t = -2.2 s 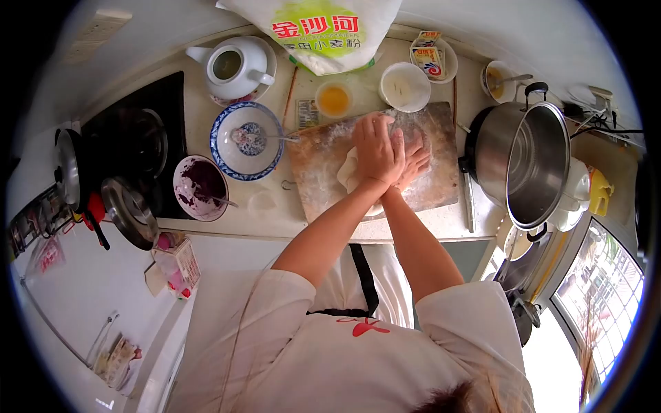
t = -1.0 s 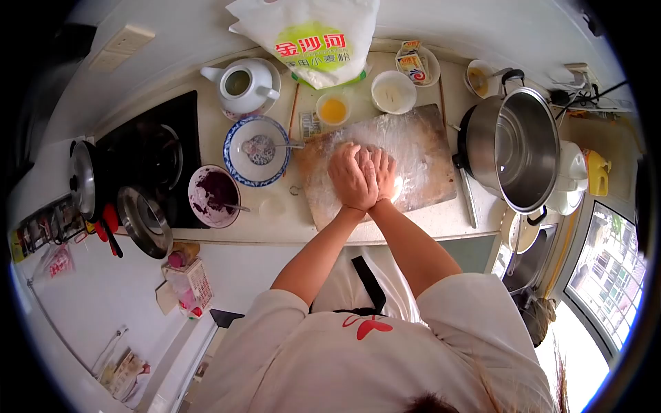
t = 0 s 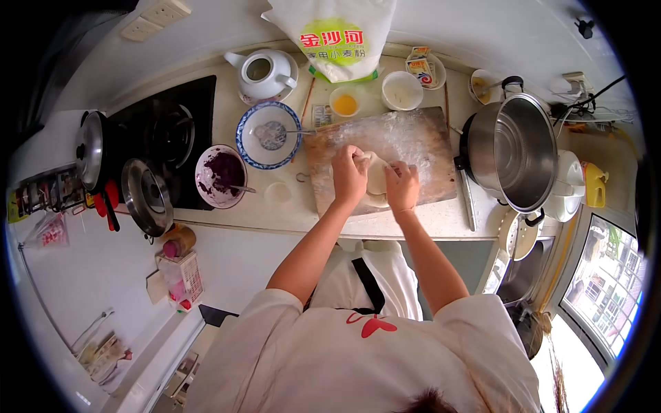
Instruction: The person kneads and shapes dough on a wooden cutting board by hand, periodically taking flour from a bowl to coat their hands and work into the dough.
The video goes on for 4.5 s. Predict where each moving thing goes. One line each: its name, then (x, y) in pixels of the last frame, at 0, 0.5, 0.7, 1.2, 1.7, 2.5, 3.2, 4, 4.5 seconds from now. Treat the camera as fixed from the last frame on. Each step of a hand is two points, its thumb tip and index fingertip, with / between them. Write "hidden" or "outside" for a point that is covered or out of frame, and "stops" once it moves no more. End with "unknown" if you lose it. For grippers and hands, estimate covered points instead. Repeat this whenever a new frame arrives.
lump of white dough: (375, 179) (380, 178) (383, 173) (382, 174) (377, 185) (385, 171) (377, 171) (366, 157) (361, 161)
left hand: (367, 161)/(361, 156) (388, 159)/(385, 151) (387, 146)/(386, 137) (391, 137)/(386, 130) (395, 155)/(383, 157) (378, 119)/(379, 130) (375, 176)/(373, 168) (376, 129)/(371, 128) (349, 164)/(338, 150)
right hand: (389, 168)/(393, 164) (396, 168)/(397, 168) (392, 171)/(396, 170) (395, 170)/(398, 172) (393, 172)/(397, 173) (398, 175)/(403, 172) (374, 173)/(389, 168) (378, 177)/(387, 168) (390, 133)/(390, 141)

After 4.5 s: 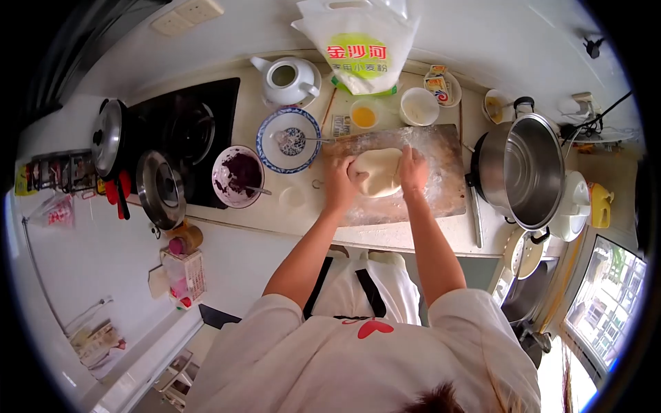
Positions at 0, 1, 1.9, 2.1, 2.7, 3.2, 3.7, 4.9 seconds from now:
lump of white dough: (376, 172) (382, 175) (386, 191) (384, 196) (374, 201) (351, 206) (371, 187) (380, 174)
left hand: (365, 174)/(355, 159) (377, 186)/(364, 178) (380, 181)/(374, 168) (381, 194)/(369, 177) (368, 204)/(356, 186) (349, 210)/(335, 198) (359, 185)/(354, 171) (374, 172)/(368, 161)
right hand: (406, 147)/(405, 155) (395, 133)/(394, 152) (415, 167)/(414, 164) (419, 109)/(417, 104) (412, 112)/(411, 110) (403, 183)/(415, 161) (409, 192)/(410, 181) (388, 144)/(400, 135)

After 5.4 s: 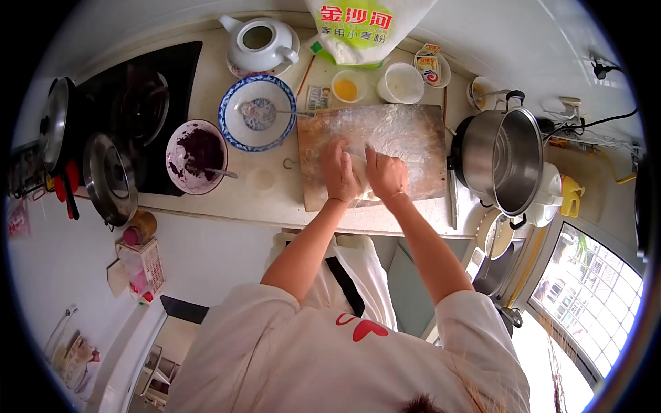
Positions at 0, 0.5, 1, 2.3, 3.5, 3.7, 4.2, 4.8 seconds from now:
lump of white dough: (362, 174) (364, 154) (371, 180) (364, 178) (355, 174) (362, 175) (368, 159) (359, 175)
left hand: (348, 153)/(349, 139) (366, 155)/(342, 128) (354, 172)/(338, 169) (352, 148)/(348, 146) (342, 165)/(349, 155) (356, 149)/(347, 140) (387, 132)/(383, 130) (347, 148)/(348, 149)
right hand: (368, 147)/(373, 162) (362, 116)/(372, 109) (404, 144)/(396, 160) (350, 155)/(361, 142) (357, 158)/(369, 153) (354, 150)/(374, 137) (388, 124)/(402, 112) (362, 145)/(378, 142)

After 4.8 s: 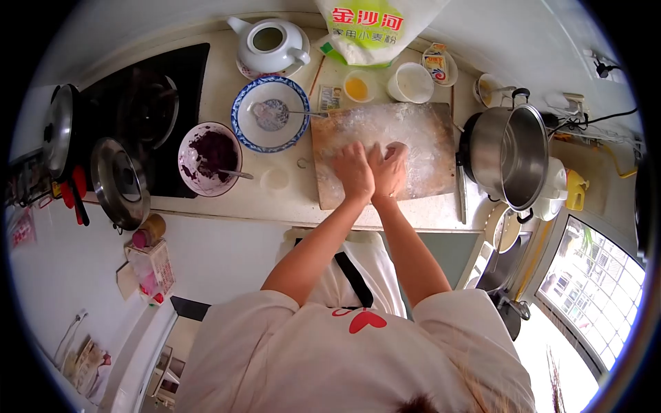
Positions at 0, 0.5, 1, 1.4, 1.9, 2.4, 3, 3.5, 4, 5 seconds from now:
lump of white dough: (373, 173) (380, 153) (380, 168) (373, 171) (384, 143) (384, 168) (377, 165) (383, 157) (371, 179) (392, 158)
left hand: (361, 147)/(360, 148) (413, 122)/(399, 113) (370, 161)/(368, 144) (370, 143)/(362, 133) (395, 113)/(392, 115) (373, 163)/(364, 153) (398, 134)/(384, 122) (415, 129)/(406, 113) (366, 152)/(359, 143) (385, 137)/(386, 122)
right hand: (375, 144)/(390, 141) (394, 130)/(412, 124) (398, 133)/(394, 142) (361, 158)/(370, 143) (390, 120)/(398, 109) (408, 141)/(402, 152) (377, 142)/(390, 128) (397, 123)/(405, 114) (369, 151)/(379, 156) (421, 135)/(419, 130)

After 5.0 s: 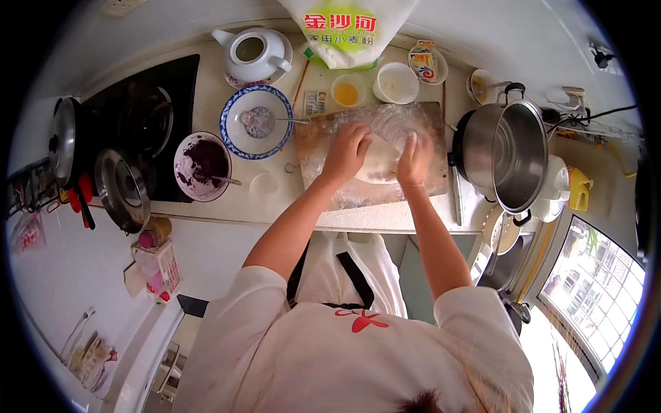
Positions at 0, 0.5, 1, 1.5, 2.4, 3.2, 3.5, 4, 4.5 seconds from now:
lump of white dough: (377, 161) (360, 181) (374, 161) (381, 172) (372, 160) (378, 169) (359, 177) (359, 162) (376, 165)
left hand: (369, 140)/(369, 125) (352, 163)/(343, 156) (412, 132)/(407, 121) (378, 159)/(386, 146) (402, 133)/(397, 122) (368, 154)/(365, 146) (344, 158)/(343, 158) (381, 135)/(381, 128) (375, 150)/(379, 136)
right hand: (406, 137)/(405, 131) (366, 157)/(381, 152) (390, 144)/(400, 128) (406, 144)/(399, 139) (375, 139)/(384, 122) (409, 164)/(400, 173) (371, 148)/(378, 152) (374, 136)/(390, 117) (414, 130)/(406, 130)

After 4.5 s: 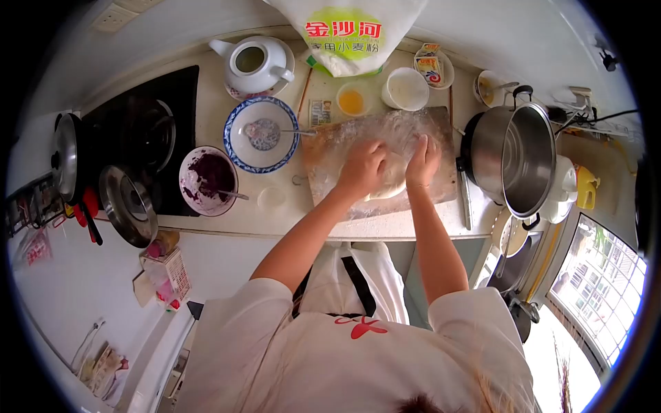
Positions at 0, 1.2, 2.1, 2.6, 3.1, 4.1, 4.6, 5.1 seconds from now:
lump of white dough: (385, 176) (374, 162) (357, 199) (372, 180) (377, 184) (385, 177) (379, 174) (369, 185)
left hand: (383, 160)/(387, 146) (393, 132)/(390, 123) (344, 182)/(347, 177) (399, 144)/(388, 127) (374, 176)/(371, 158) (404, 143)/(393, 131) (375, 181)/(361, 169) (360, 169)/(364, 151)
right hand: (423, 138)/(414, 137) (382, 135)/(394, 117) (349, 176)/(366, 165) (379, 146)/(395, 128) (409, 172)/(409, 173) (387, 148)/(412, 136) (372, 155)/(377, 141) (369, 170)/(379, 167)

